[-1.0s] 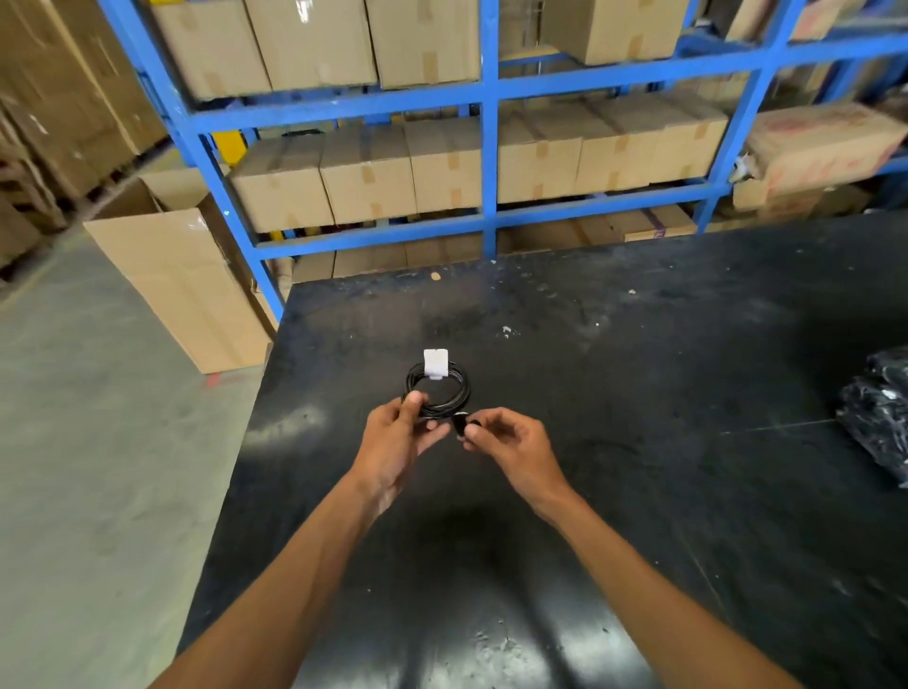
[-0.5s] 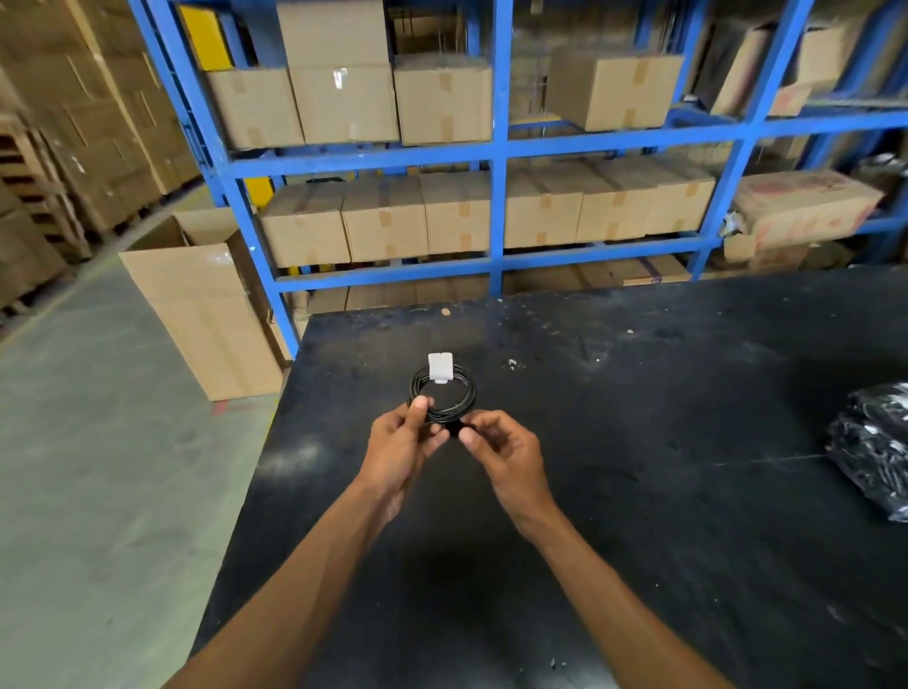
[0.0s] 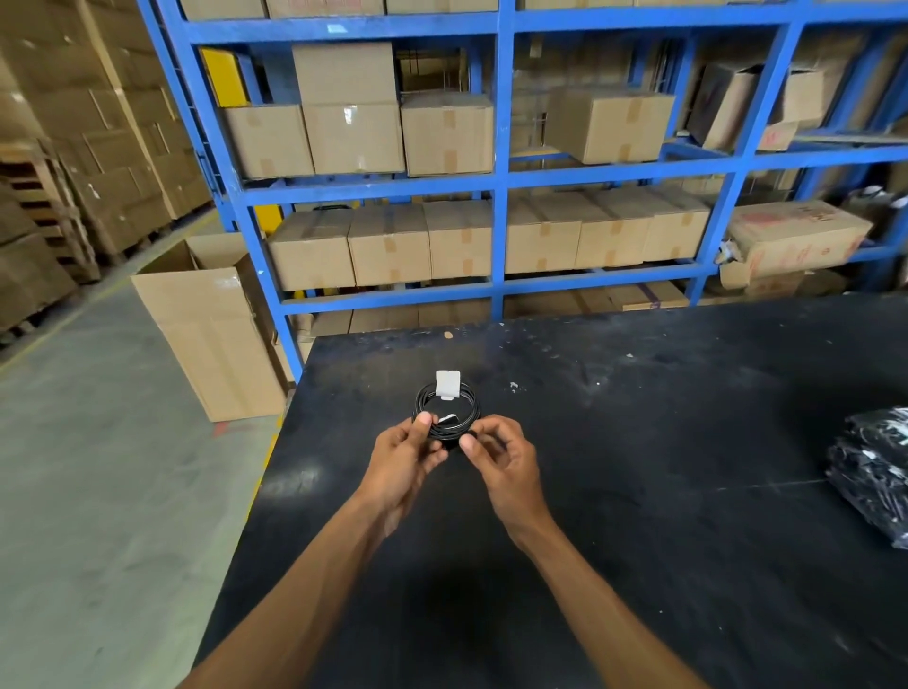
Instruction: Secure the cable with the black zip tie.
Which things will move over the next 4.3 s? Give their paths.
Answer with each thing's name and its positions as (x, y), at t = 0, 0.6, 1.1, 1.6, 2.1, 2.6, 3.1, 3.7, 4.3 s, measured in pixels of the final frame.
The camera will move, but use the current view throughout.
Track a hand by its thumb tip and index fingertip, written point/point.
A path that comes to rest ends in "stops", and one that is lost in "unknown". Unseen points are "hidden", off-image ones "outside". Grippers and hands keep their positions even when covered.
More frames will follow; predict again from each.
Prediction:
coiled black cable with white tag: (447, 409) (455, 420) (459, 419) (461, 420) (459, 425) (456, 420) (452, 421) (448, 425) (449, 416)
left hand: (429, 414)/(452, 416) (439, 420)/(460, 427) (442, 421)/(464, 426) (443, 422)/(460, 428) (445, 427)/(463, 431) (440, 422)/(458, 423) (439, 426)/(455, 430) (436, 431)/(455, 429) (437, 422)/(453, 424)

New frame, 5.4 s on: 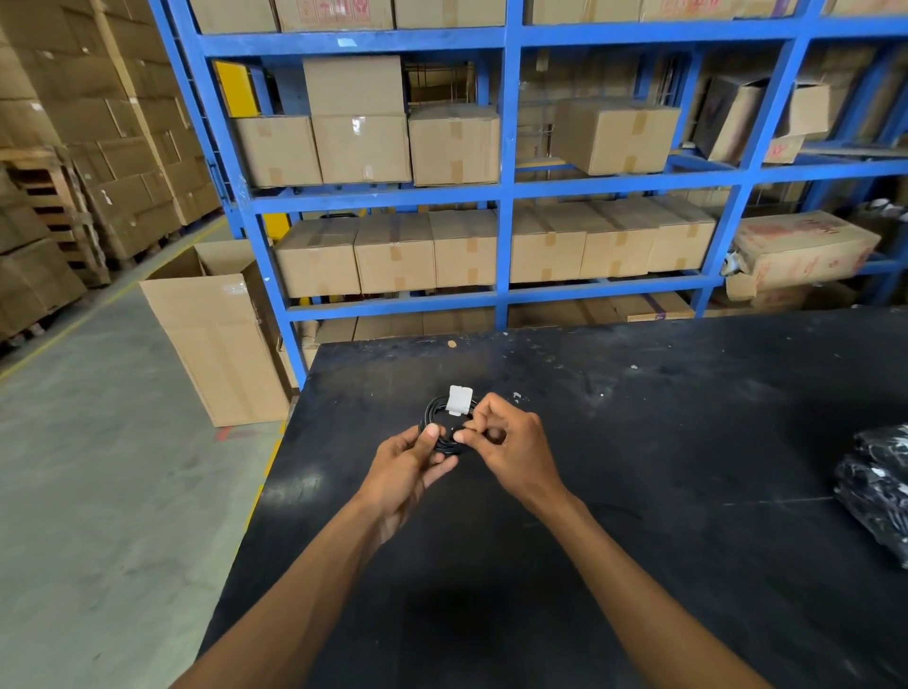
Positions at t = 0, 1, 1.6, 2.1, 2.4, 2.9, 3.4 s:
coiled black cable with white tag: (450, 425) (443, 414) (447, 421) (446, 459) (449, 497) (449, 542) (442, 558)
left hand: (438, 428)/(455, 431) (428, 420)/(441, 419) (434, 428)/(445, 426) (424, 463)/(438, 463) (426, 500)/(435, 504) (427, 551)/(437, 556) (420, 569)/(427, 560)
right hand: (460, 429)/(488, 430) (446, 419)/(480, 435) (450, 428)/(478, 441) (472, 452)/(469, 446) (471, 490)/(469, 481) (471, 536)/(468, 527) (457, 554)/(461, 543)

